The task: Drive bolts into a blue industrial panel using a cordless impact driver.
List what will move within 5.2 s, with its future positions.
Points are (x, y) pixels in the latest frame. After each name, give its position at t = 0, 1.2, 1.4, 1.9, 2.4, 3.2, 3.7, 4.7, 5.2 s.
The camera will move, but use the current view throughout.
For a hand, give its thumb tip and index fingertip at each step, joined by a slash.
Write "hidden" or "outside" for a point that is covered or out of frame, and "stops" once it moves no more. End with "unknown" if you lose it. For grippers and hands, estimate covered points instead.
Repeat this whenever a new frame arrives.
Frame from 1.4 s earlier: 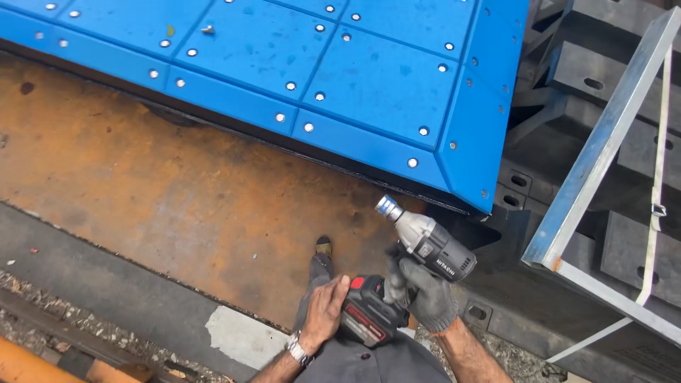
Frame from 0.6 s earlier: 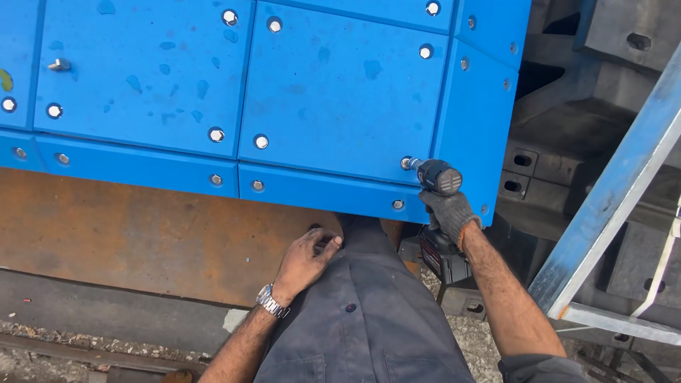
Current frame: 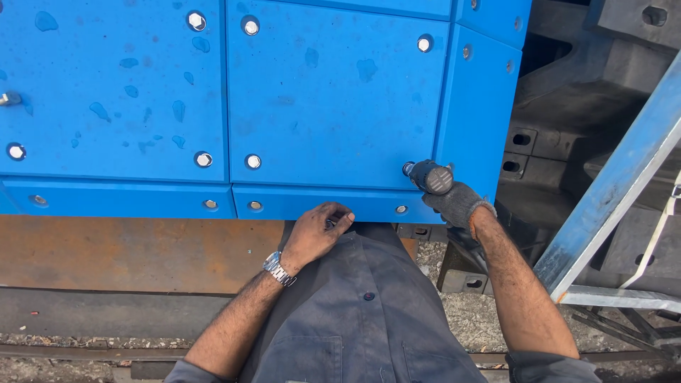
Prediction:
black cordless impact driver: (438, 188) (435, 205) (436, 206) (453, 205) (449, 85) (451, 80) (461, 70) (494, 11) (489, 4)
left hand: (352, 217)/(347, 216) (356, 212)/(348, 211) (356, 211)/(349, 210) (346, 201)/(340, 201) (316, 206)/(305, 179) (314, 200)/(302, 174) (316, 197)/(305, 172) stops
right hand: (425, 202)/(433, 207) (414, 207)/(424, 211) (416, 208)/(424, 211) (426, 207)/(432, 213) (427, 85)/(431, 100) (426, 85)/(433, 95) (438, 83)/(447, 90) (464, 15)/(472, 31) (460, 12)/(471, 27)

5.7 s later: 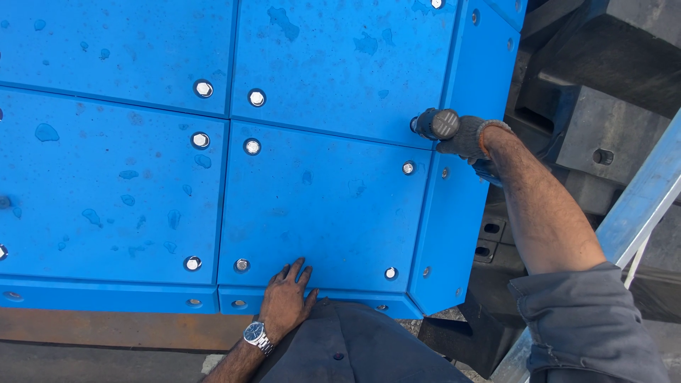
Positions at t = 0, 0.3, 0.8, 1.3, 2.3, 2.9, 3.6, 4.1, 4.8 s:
black cordless impact driver: (447, 132) (465, 139) (456, 137) (461, 139) (457, 136) (464, 135) (351, 240) (346, 274) (306, 207)
left hand: (316, 292)/(307, 268) (322, 297)/(312, 273) (324, 297)/(314, 273) (328, 297)/(316, 273) (328, 292)/(316, 268) (327, 291)/(315, 269) (247, 344)/(249, 326) unknown
right hand: (442, 151)/(459, 153) (449, 157)/(460, 149) (446, 154)/(456, 155) (444, 153)/(453, 153) (442, 151)/(451, 148) (445, 150)/(457, 153) (332, 242)/(337, 247) (319, 274)/(328, 278) (281, 207)/(291, 213)

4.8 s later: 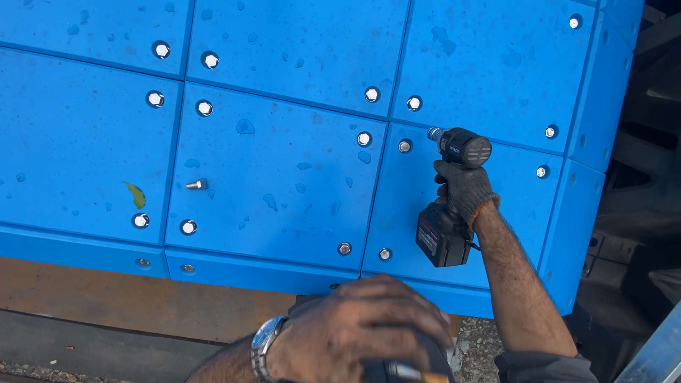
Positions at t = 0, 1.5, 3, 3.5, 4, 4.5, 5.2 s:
black cordless impact driver: (458, 170) (443, 141) (437, 141) (446, 141) stops
left hand: (393, 310)/(394, 290) (333, 244)/(330, 230) (335, 251)/(333, 240) stops
right hand: (437, 168)/(439, 175) (423, 147)/(428, 153) (419, 137)/(420, 149) (425, 141)/(430, 155) (431, 147)/(438, 157) (428, 145)/(436, 157) (426, 144)/(434, 156)

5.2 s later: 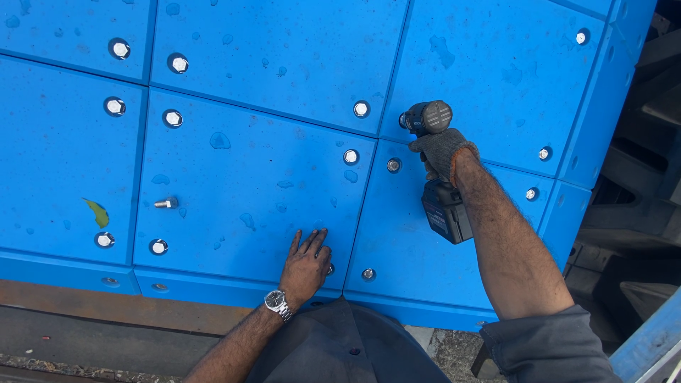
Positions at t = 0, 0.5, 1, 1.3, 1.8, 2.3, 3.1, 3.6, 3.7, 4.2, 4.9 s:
black cordless impact driver: (433, 140) (438, 171) (431, 187) (432, 171) (430, 174) (428, 176) (448, 275) (455, 306) (452, 304) stops
left hand: (329, 263)/(326, 253) (333, 259)/(330, 252) (334, 261)/(331, 254) (336, 261)/(333, 253) (336, 257)/(333, 248) (337, 259)/(333, 252) (296, 321)/(293, 315) (300, 335)/(299, 326) (301, 333)/(300, 323) stops
right hand: (412, 147)/(421, 159) (413, 174)/(422, 184) (409, 193)/(420, 203) (423, 190)/(435, 187) (414, 189)/(427, 191) (412, 191)/(424, 192) (430, 289)/(441, 289) (437, 319)/(447, 316) (438, 320)/(448, 317) (442, 313)/(456, 295) (451, 312)/(454, 296)

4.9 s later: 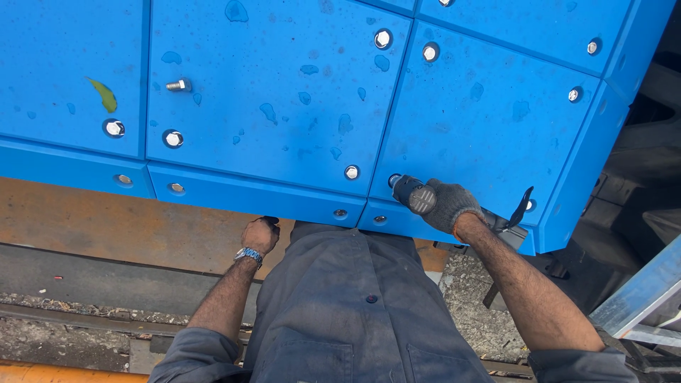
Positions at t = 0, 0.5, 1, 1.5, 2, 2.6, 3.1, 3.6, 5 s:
black cordless impact driver: (426, 200) (423, 197) (424, 198) (424, 194) (383, 192) (351, 175) (347, 179) (353, 172) (357, 176)
left hand: (277, 228)/(273, 222) (280, 232)/(276, 231) (276, 232)/(273, 230) (279, 228)/(273, 226) (296, 236)/(291, 229) (321, 238)/(317, 230) (325, 227)/(323, 207) (348, 244)/(347, 209) (359, 244)/(360, 210)
right hand: (424, 209)/(430, 197) (415, 209)/(429, 196) (417, 208)/(431, 196) (417, 204)/(429, 191) (363, 210)/(372, 201) (337, 185)/(352, 182) (322, 177)/(332, 190) (328, 165)/(334, 180) (335, 172)/(344, 176)

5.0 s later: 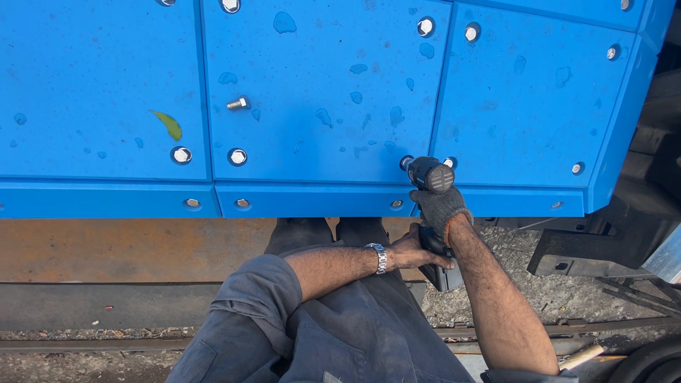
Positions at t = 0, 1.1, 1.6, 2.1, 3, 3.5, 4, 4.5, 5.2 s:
black cordless impact driver: (433, 197) (429, 133) (402, 77) (393, 70) (398, 78) (398, 76) (398, 76) (396, 77) (409, 73)
left hand: (449, 268)/(433, 228) (439, 225)/(400, 174) (417, 178)/(382, 133) (412, 174)/(378, 130) (403, 178)/(369, 135) (407, 178)/(372, 134) (410, 177)/(373, 134) stops
right hand: (412, 196)/(418, 198) (408, 134)/(412, 141) (380, 77)/(387, 85) (372, 76)/(378, 84) (372, 74)/(377, 85) (370, 77)/(375, 86) (371, 78)/(378, 86) (369, 78)/(375, 85) (379, 75)/(385, 87)

